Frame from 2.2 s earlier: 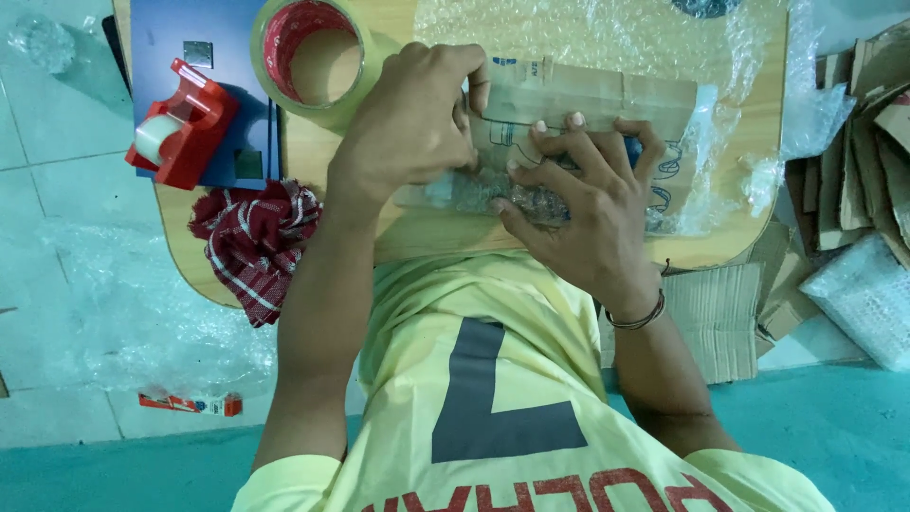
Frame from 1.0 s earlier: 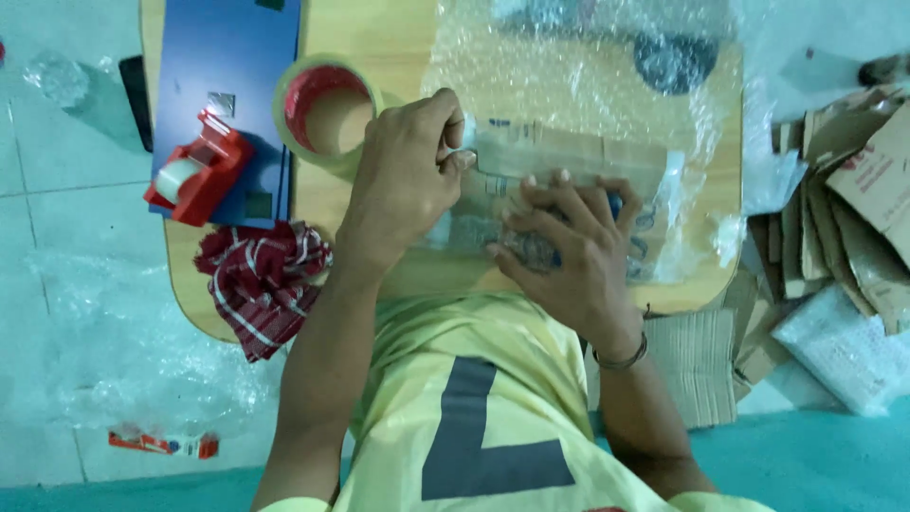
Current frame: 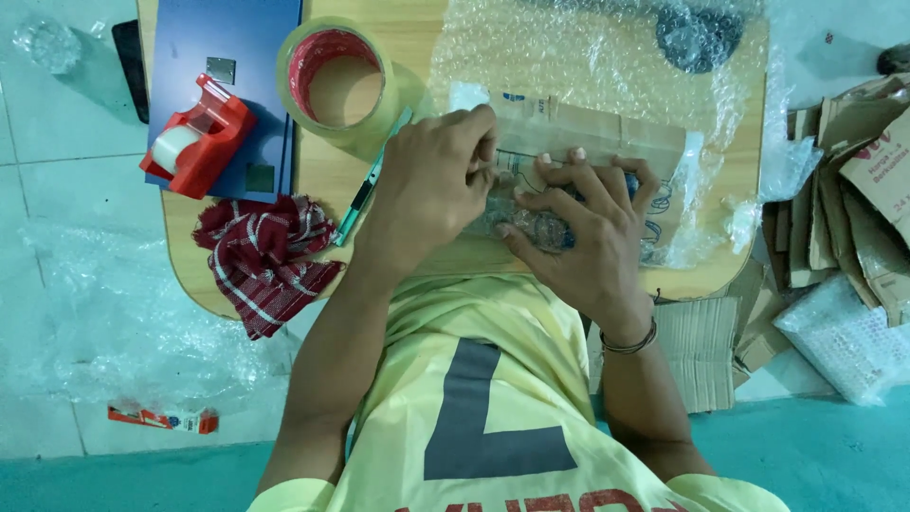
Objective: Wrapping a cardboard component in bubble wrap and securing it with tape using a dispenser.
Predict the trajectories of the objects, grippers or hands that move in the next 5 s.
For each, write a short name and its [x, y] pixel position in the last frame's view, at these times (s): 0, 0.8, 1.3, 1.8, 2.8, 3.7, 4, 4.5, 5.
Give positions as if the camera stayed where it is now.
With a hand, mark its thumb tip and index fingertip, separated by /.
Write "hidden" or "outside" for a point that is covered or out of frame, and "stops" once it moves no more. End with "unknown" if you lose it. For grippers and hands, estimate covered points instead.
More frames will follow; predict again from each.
red tape dispenser: [199, 139] [199, 139] [199, 139] [344, 217] [443, 247] [446, 255] [449, 251] [457, 252] [223, 147]
left hand: [483, 175]/[483, 159] [472, 218]/[470, 205] [258, 183]/[119, 124] [332, 248]/[297, 196] [405, 265]/[418, 241] [404, 267]/[407, 232] [424, 270]/[412, 227] [424, 258]/[421, 224] [243, 184]/[159, 146]
right hand: [501, 229]/[522, 203] [500, 237]/[522, 193] [654, 253]/[649, 248] [530, 282]/[539, 280] [508, 307]/[526, 312] [512, 297]/[530, 293] [511, 291]/[527, 289] [522, 282]/[535, 283] [574, 282]/[573, 268]

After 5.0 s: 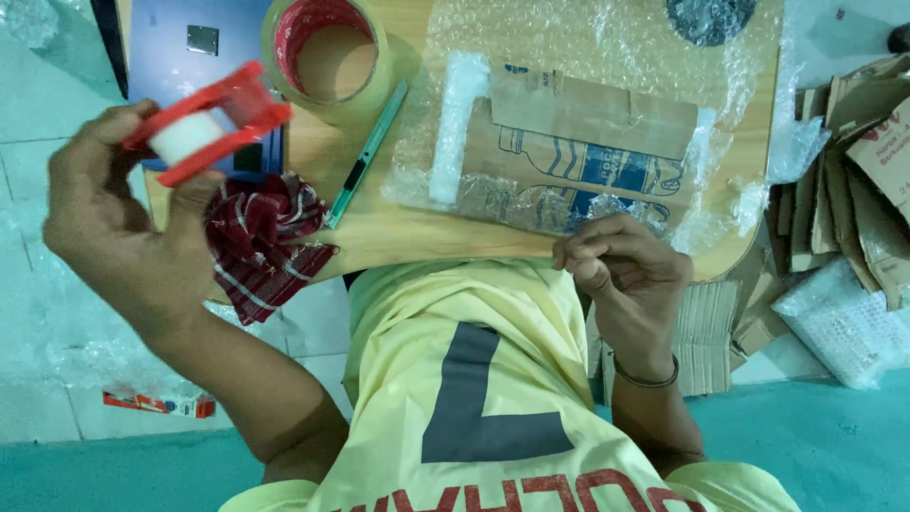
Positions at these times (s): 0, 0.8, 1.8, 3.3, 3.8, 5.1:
bubble wrap sheet: [591, 50] [591, 50] [591, 50] [600, 67] [595, 66] [619, 70]
left hand: [232, 164]/[140, 122] [478, 290]/[446, 219] [638, 220]/[634, 212] [605, 176]/[617, 136] [624, 156]/[617, 132] [635, 176]/[602, 145]
right hand: [577, 267]/[576, 254] [513, 298]/[512, 268] [627, 218]/[665, 172] [635, 198]/[647, 171] [628, 201]/[643, 173] [616, 182]/[642, 173]

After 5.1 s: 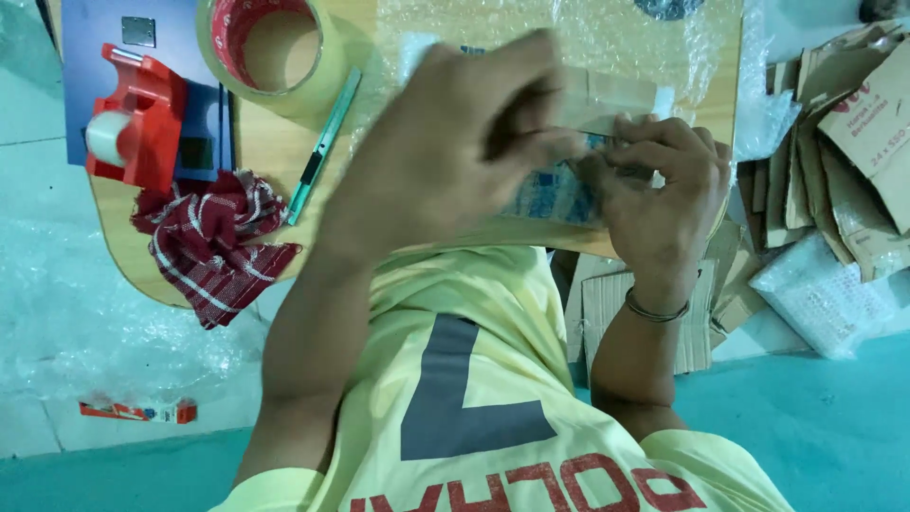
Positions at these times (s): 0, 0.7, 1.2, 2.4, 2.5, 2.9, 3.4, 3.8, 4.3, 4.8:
red tape dispenser: [136, 122] [136, 122] [136, 122] [427, 226] [428, 225] [424, 228] [427, 225] [404, 233] [406, 246] [411, 253]
bubble wrap sheet: [569, 43] [534, 32] [534, 33] [542, 35] stops
printed cardboard package: [547, 139] [524, 137] [526, 141] [528, 130] stops
left hand: [575, 155]/[532, 124] [119, 207]/[38, 211] [201, 187]/[30, 146] [395, 270]/[407, 217] [398, 270]/[411, 222] [397, 269]/[412, 224] [407, 273]/[414, 222] [363, 275]/[370, 226] [372, 291]/[370, 241] [378, 302]/[377, 238]
right hand: [576, 161]/[601, 150] [606, 136]/[624, 114] [588, 155]/[616, 121] [445, 265]/[459, 216] [441, 260]/[461, 215] [433, 259]/[455, 211] [444, 256]/[476, 243] [486, 285]/[500, 278] [483, 278]/[505, 270] [479, 272]/[504, 261]

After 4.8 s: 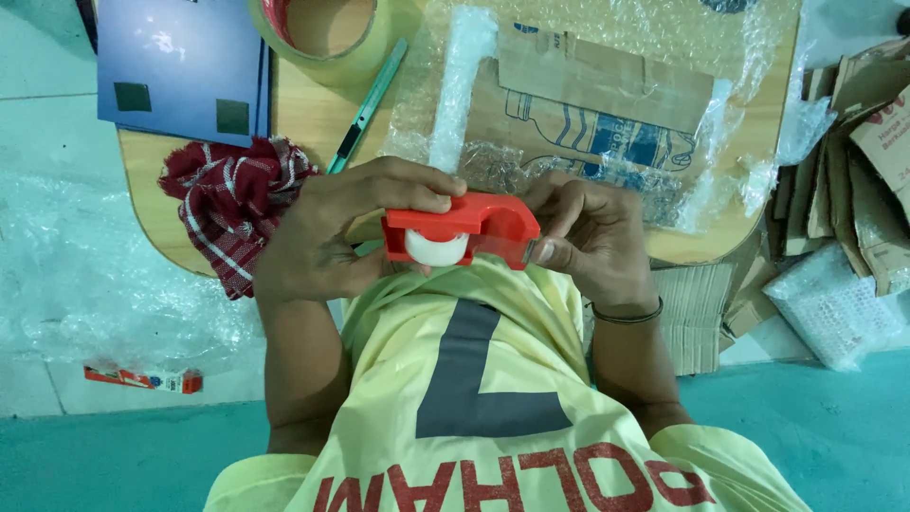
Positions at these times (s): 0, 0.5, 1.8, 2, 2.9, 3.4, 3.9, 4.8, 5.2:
red tape dispenser: [459, 232] [463, 231] [300, 188] [184, 94] [175, 85] stops
bubble wrap sheet: [611, 23] [611, 23] [611, 23] [611, 23] [611, 23] [611, 23] [633, 42] stops
printed cardboard package: [589, 111] [589, 111] [589, 111] [589, 111] [589, 111] [589, 111] [604, 123] [595, 130] [591, 127]
left hand: [424, 277]/[439, 210] [430, 276]/[441, 208] [290, 222]/[260, 143] [221, 147]/[132, 71] [528, 271]/[512, 193] [580, 174]/[563, 168] [548, 146]/[565, 138] [543, 113]/[570, 87] [542, 109]/[561, 86]
right hand: [532, 255]/[556, 247] [533, 251]/[560, 247] [582, 279]/[574, 237] [553, 252]/[553, 220] [524, 253]/[674, 199] [631, 209]/[677, 174] [625, 153]/[622, 112] [567, 178]/[609, 92] [559, 176]/[606, 92]

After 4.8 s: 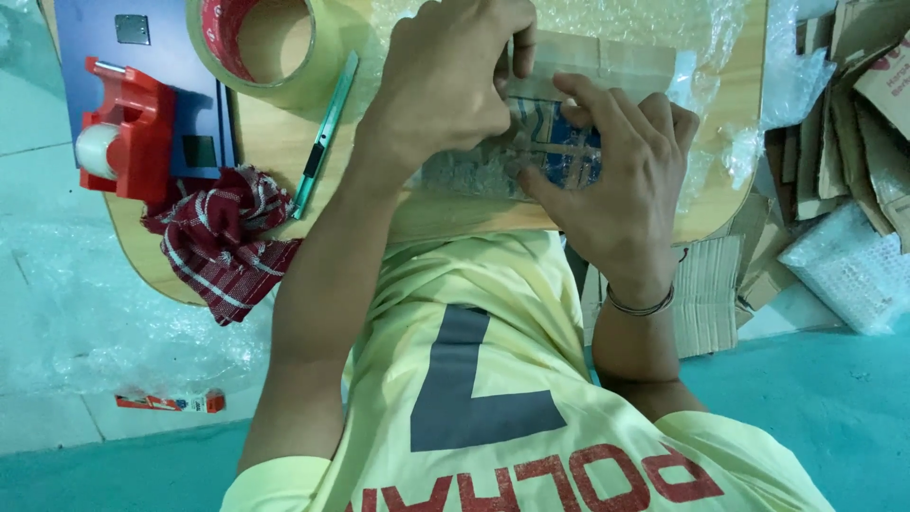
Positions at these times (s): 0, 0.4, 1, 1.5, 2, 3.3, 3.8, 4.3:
bubble wrap sheet: [576, 23] [576, 17] [567, 16] [565, 18] [565, 21] [573, 19] [568, 3] [568, 3]
left hand: [493, 105]/[513, 76] [492, 100]/[505, 75] [495, 115]/[502, 78] [510, 106]/[511, 73] [536, 73]/[513, 58] [544, 88]/[519, 67] [468, 144]/[435, 126] [420, 210]/[410, 185]
right hand: [527, 169]/[554, 76] [517, 169]/[550, 76] [497, 205]/[552, 61] [499, 171]/[554, 65] [568, 210]/[618, 56] [667, 137]/[683, 119] [724, 157]/[723, 146] [613, 225]/[663, 199]

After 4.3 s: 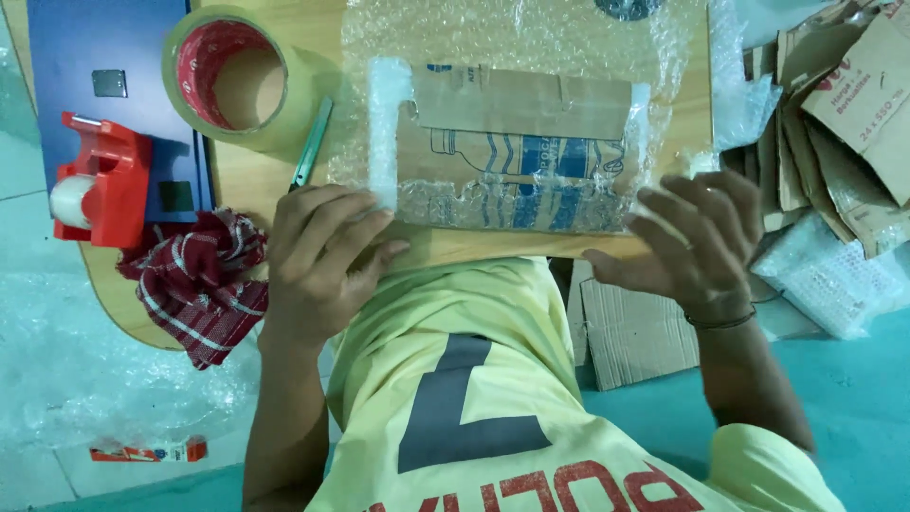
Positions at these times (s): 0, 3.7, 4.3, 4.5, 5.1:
bubble wrap sheet: [523, 43] [517, 31] [529, 93] [531, 95] [527, 45]
printed cardboard package: [515, 146] [536, 141] [528, 125] stops
left hand: [401, 235]/[388, 213] [543, 214]/[526, 76] [477, 211]/[481, 160] [462, 215]/[460, 161] [484, 203]/[469, 182]
right hand: [588, 240]/[632, 212] [656, 90]/[661, 72] [554, 208]/[560, 191] [552, 213]/[549, 197] [640, 121]/[660, 93]

